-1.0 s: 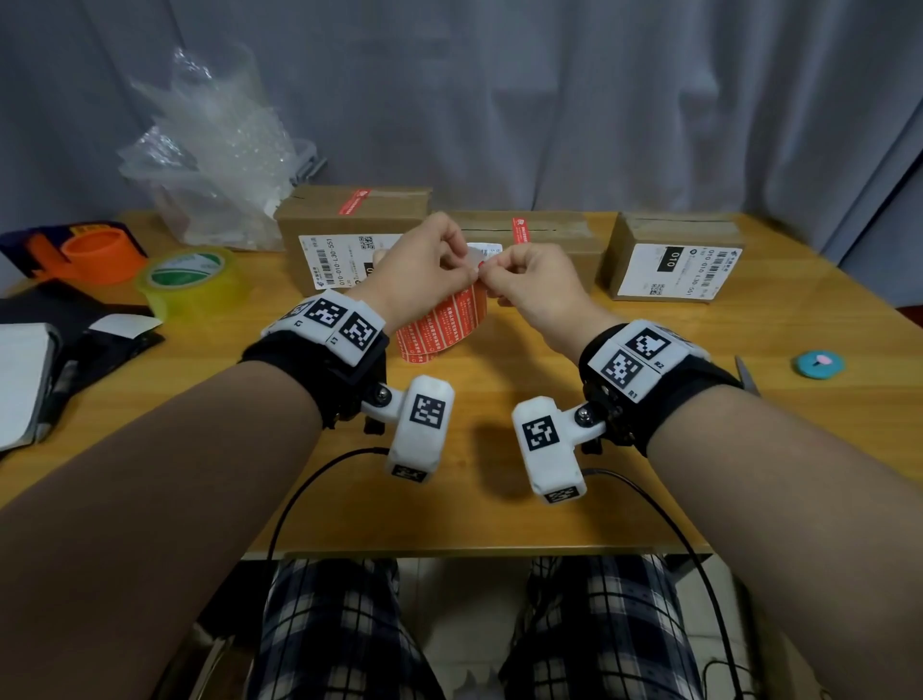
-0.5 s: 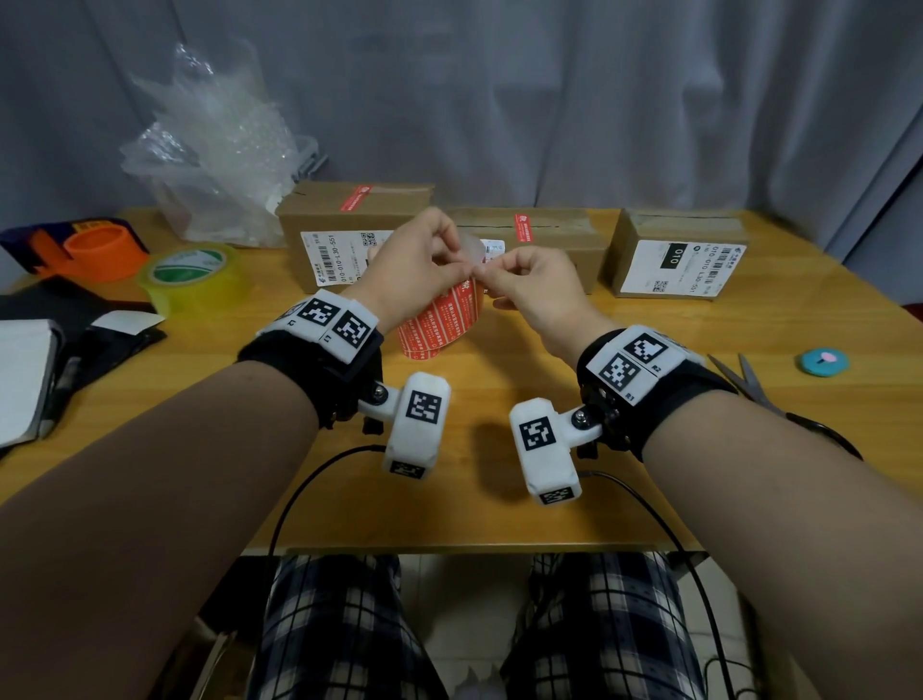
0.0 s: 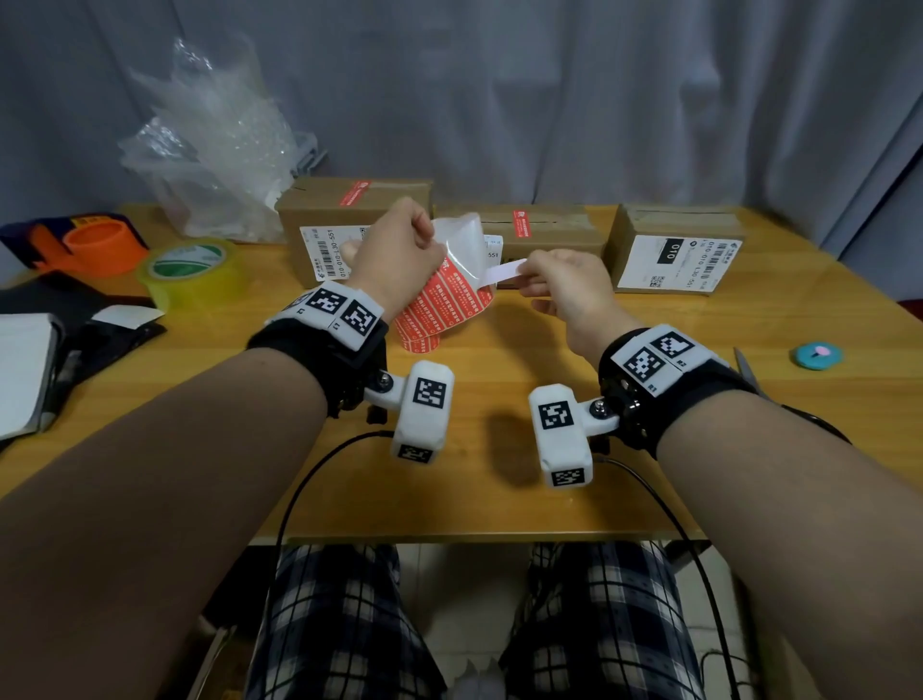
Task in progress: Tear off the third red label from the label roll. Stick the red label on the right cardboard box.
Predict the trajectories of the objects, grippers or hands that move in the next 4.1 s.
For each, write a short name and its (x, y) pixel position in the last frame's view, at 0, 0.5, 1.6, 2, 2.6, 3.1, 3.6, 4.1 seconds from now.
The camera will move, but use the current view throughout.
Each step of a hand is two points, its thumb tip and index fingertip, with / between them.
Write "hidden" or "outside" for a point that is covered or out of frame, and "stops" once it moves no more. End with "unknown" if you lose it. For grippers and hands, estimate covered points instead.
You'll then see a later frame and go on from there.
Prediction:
red label roll strip: (444, 289) (432, 320) (469, 294) hidden hidden hidden hidden hidden
single red label: (500, 273) (534, 265) (574, 177) (692, 141) (685, 197) (672, 215) (669, 207) (664, 214)
left hand: (445, 243)/(435, 240) (487, 245)/(472, 241) (570, 174)/(568, 185) (672, 145)/(642, 136) (670, 237)/(661, 201) (668, 222)/(664, 204) (665, 231)/(657, 206) (664, 231)/(658, 207)
right hand: (523, 265)/(517, 270) (567, 242)/(558, 234) (577, 166)/(581, 170) (700, 130)/(695, 143) (684, 187)/(702, 189) (667, 198)/(679, 217) (667, 197)/(691, 199) (658, 212)/(673, 215)

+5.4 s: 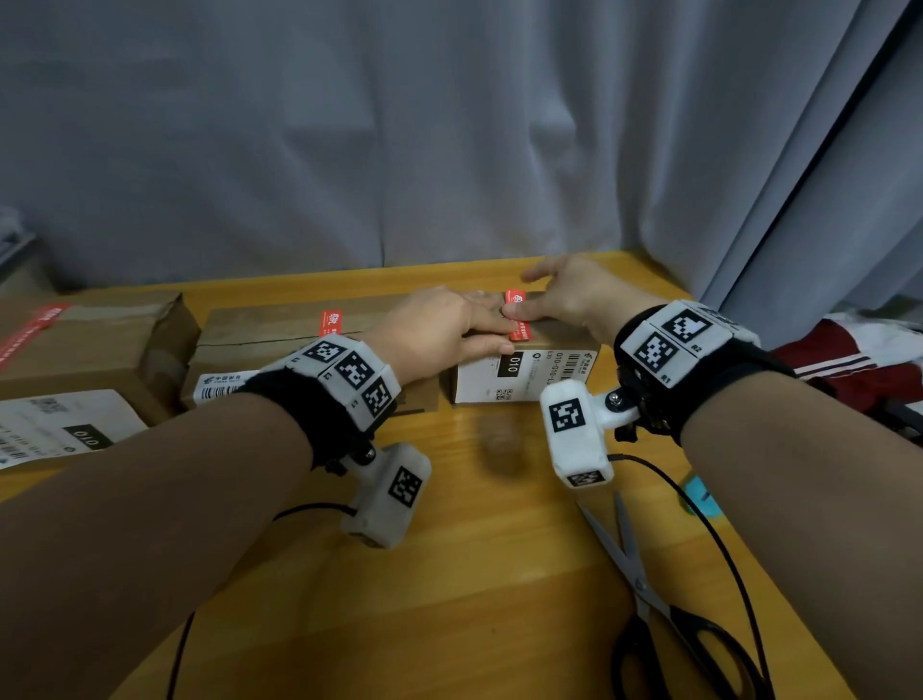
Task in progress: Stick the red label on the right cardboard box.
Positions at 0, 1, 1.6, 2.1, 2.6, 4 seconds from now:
left hand: (508, 347)/(521, 319) (510, 348)/(505, 315) (504, 364)/(497, 308) (506, 362)/(497, 312) (506, 361)/(497, 310) (495, 349)/(488, 300)
right hand: (498, 310)/(521, 286) (511, 303)/(493, 291) (537, 357)/(512, 343) (501, 335)/(503, 300) (509, 340)/(504, 313) (496, 353)/(494, 287)

